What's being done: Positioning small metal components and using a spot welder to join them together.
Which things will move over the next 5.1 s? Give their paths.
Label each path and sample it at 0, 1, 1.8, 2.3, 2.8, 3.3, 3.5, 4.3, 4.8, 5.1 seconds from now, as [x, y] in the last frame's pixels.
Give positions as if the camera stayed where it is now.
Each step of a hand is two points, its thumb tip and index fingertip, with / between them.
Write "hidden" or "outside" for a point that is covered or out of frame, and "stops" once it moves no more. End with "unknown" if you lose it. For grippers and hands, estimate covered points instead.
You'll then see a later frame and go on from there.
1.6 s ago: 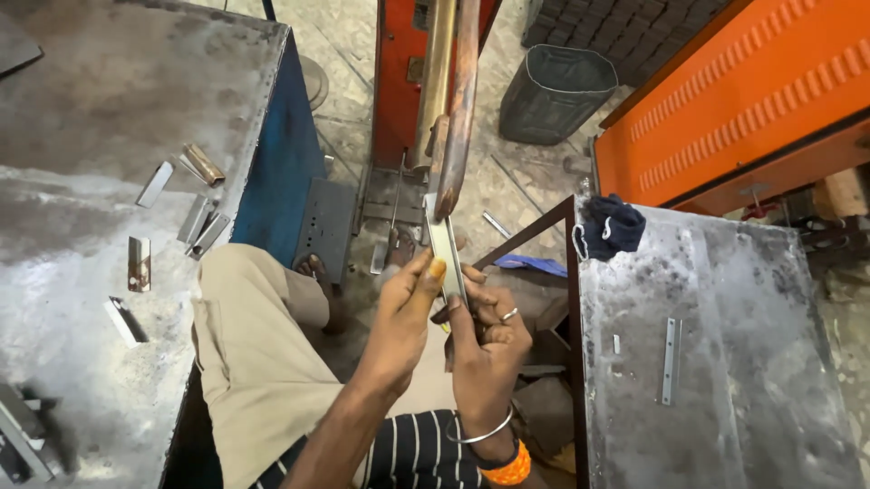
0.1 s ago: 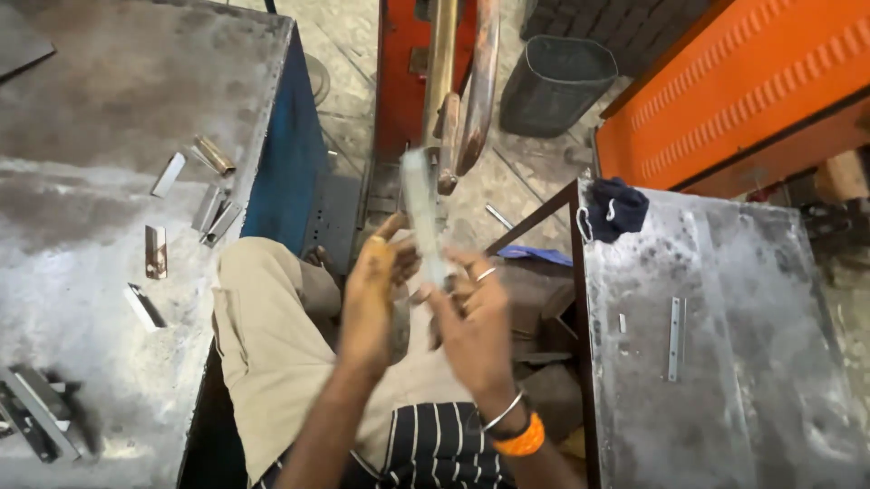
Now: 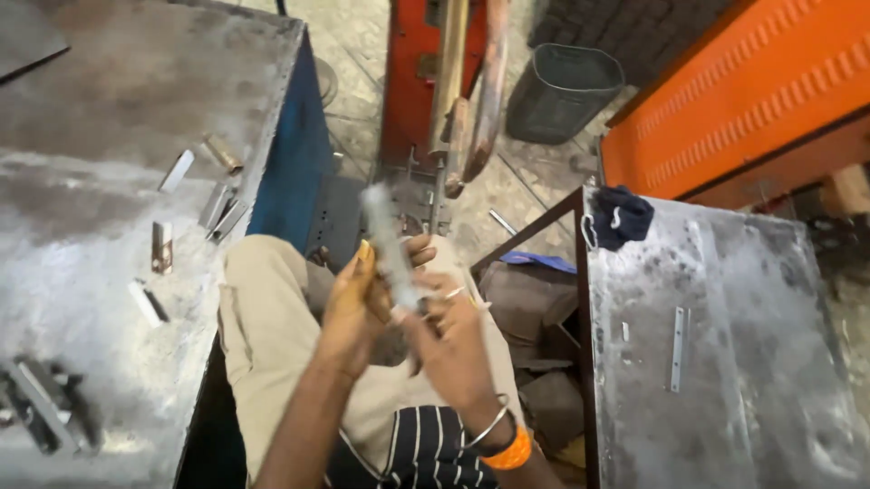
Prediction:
long metal channel with holes: [678, 349] [676, 337] [386, 322] [406, 291] [378, 294] [369, 280] [386, 275] [395, 273] [404, 270] [404, 265]
short metal bracket: [148, 302] [148, 302] [148, 302] [148, 302] [187, 284] [354, 294] [366, 287] [377, 269] [390, 266] [394, 262]
left hand: [359, 243]/[394, 222] [407, 293]/[402, 268] [316, 277]/[355, 261] [247, 284]/[242, 274] [186, 299]/[182, 299] [347, 311]/[340, 281] [376, 299]/[358, 255] [381, 283]/[407, 259] [394, 282]/[414, 247] [397, 276]/[427, 253]
right hand: [398, 316]/[407, 282] [648, 323]/[661, 322] [441, 315]/[441, 298] [398, 302]/[393, 294] [387, 311]/[379, 301] [386, 309]/[382, 288] [399, 307]/[399, 279] [421, 322]/[420, 303] [427, 322]/[430, 304] [431, 318]/[432, 302]

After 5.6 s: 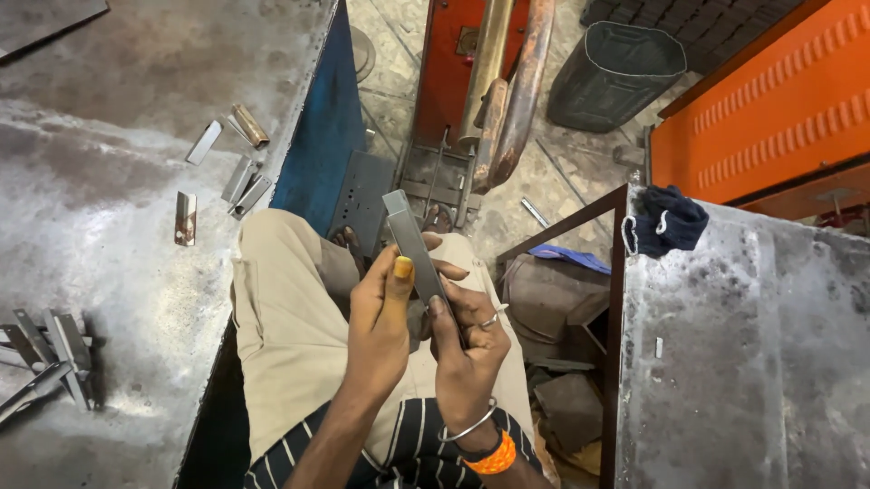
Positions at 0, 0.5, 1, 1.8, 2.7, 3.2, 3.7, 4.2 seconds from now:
long metal channel with holes: [415, 251] [444, 255] [502, 228] [504, 207] [501, 174] [394, 234] [79, 353] [50, 374]
short metal bracket: [400, 246] [427, 244] [486, 217] hidden hidden hidden hidden hidden
left hand: [401, 258]/[436, 242] [423, 252]/[460, 248] [480, 219]/[515, 225] [481, 204]/[487, 206] [495, 261]/[483, 217] [373, 247]/[410, 227] [130, 356]/[99, 366] [230, 253]/[213, 237]
right hand: [435, 306]/[439, 289] [451, 314]/[455, 286] [499, 277]/[502, 263] [489, 277]/[507, 230] [491, 251]/[504, 218] [410, 304]/[420, 267] [353, 364]/[354, 341] [369, 354]/[372, 334]

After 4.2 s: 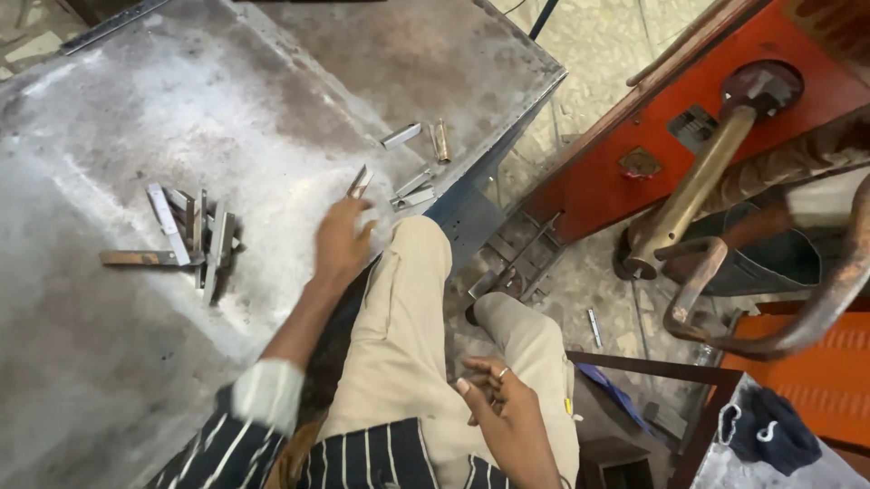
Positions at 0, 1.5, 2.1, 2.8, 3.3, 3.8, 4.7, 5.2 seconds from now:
short metal bracket with round hole: [412, 183] hidden [300, 225] [449, 290] [531, 379] [567, 416] [548, 361] [555, 374]
long metal channel: hidden hidden hidden outside outside outside [625, 379] [585, 401]
left hand: [371, 225]/[366, 205] [365, 236]/[360, 215] [303, 202]/[291, 184] [430, 288]/[442, 264] [519, 361]/[526, 350] [552, 394]/[558, 382] [522, 337]/[541, 325] [517, 384]/[533, 379]
right hand: [461, 385]/[465, 366] [471, 375]/[475, 355] [470, 368]/[471, 351] [449, 314]/[452, 312] [614, 445]/[608, 437] outside [579, 386]/[577, 367] [564, 389]/[548, 373]

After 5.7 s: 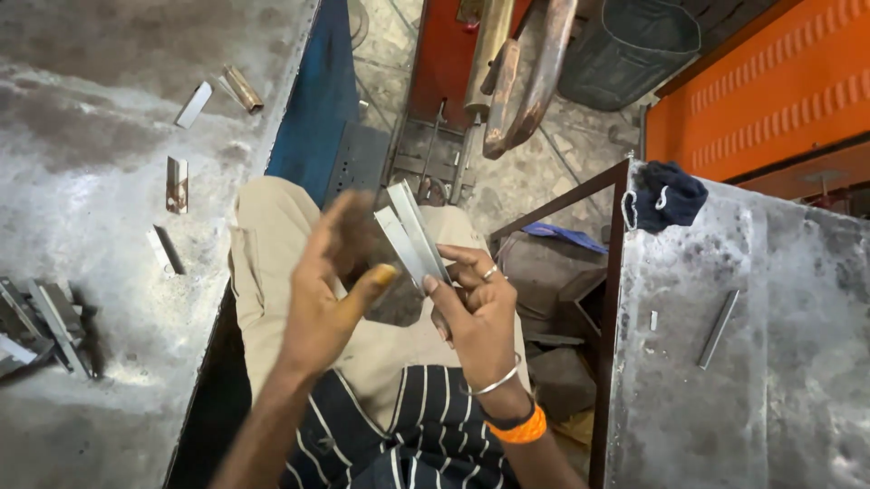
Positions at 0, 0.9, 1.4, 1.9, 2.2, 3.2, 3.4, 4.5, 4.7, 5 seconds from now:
short metal bracket with round hole: [401, 246] [417, 240] [433, 241] [502, 197] [502, 190] hidden hidden hidden hidden hidden
long metal channel: [420, 240] [435, 239] [449, 242] [512, 200] [509, 199] [513, 131] [521, 121] [49, 312] [44, 306] [44, 306]
left hand: [400, 276]/[377, 207] [429, 261]/[456, 233] [448, 265]/[480, 245] [508, 205]/[535, 192] [507, 198]/[532, 188] [514, 202]/[503, 157] [524, 203]/[508, 154] [99, 306]/[54, 308] [167, 264]/[145, 264] [176, 249]/[162, 257]
right hand: [427, 282]/[434, 251] [449, 301]/[455, 273] [461, 301]/[468, 279] [512, 258]/[523, 234] [513, 254]/[518, 239] [505, 198]/[526, 147] [511, 195]/[534, 145] [346, 324]/[349, 304] [352, 321]/[355, 299] [383, 306]/[382, 287]

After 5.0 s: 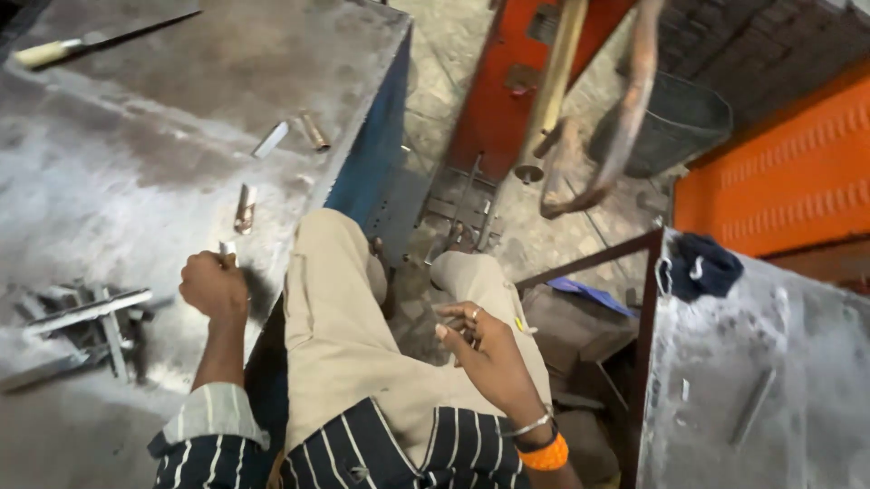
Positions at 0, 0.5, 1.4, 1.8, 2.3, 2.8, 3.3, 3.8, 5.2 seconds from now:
short metal bracket: [227, 254] [250, 248] [536, 317] [547, 328] [522, 302] [479, 291] [490, 276] [503, 276] [515, 281]
long metal channel: [753, 406] [753, 406] [753, 406] [742, 388] [617, 318] [528, 289] [517, 277] [537, 283] [549, 287]
left hand: [235, 259]/[221, 265] [254, 253]/[248, 249] [536, 313]/[541, 307] [545, 313]/[550, 318] [516, 293]/[523, 292] [472, 290]/[484, 286] [491, 278]/[510, 273] [511, 287]/[534, 276] [522, 288]/[540, 265]
right hand: [438, 332]/[437, 314] [452, 325]/[450, 309] [717, 371]/[753, 378] [721, 397]/[724, 402] [585, 337]/[595, 322] [509, 326]/[515, 300] [503, 331]/[507, 297] [519, 332]/[525, 313] [524, 335]/[533, 318]

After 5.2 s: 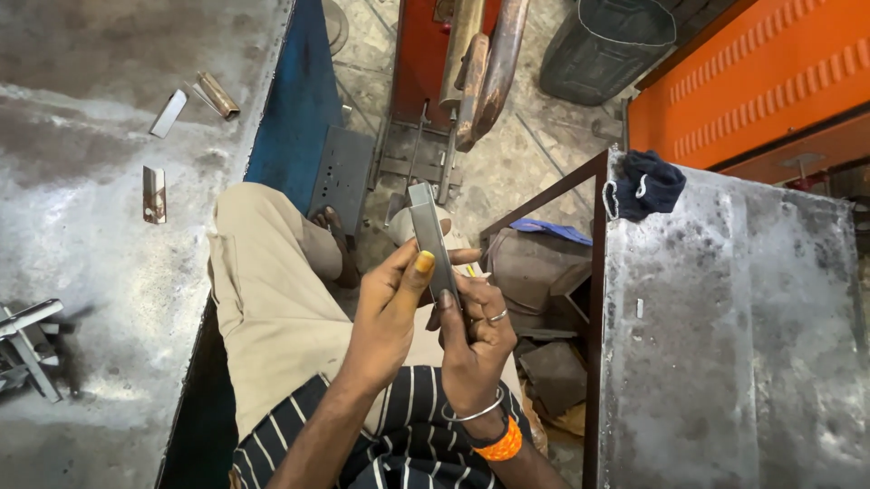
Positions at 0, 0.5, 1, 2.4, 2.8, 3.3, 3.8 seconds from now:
short metal bracket: [420, 244] [418, 238] [438, 237] hidden hidden hidden hidden
long metal channel: [435, 247] [432, 243] [452, 242] [478, 113] [472, 111] [485, 151] [345, 218]
left hand: [423, 252]/[449, 224] [420, 245]/[452, 234] [443, 245]/[471, 237] [461, 174]/[461, 140] [479, 188]/[462, 137] [477, 235]/[456, 183] [323, 226]/[373, 208]
right hand: [445, 300]/[452, 281] [441, 306]/[450, 276] [457, 292]/[463, 278] [473, 190]/[491, 144] [469, 185]/[485, 140] [478, 220]/[495, 180] [363, 288]/[371, 251]

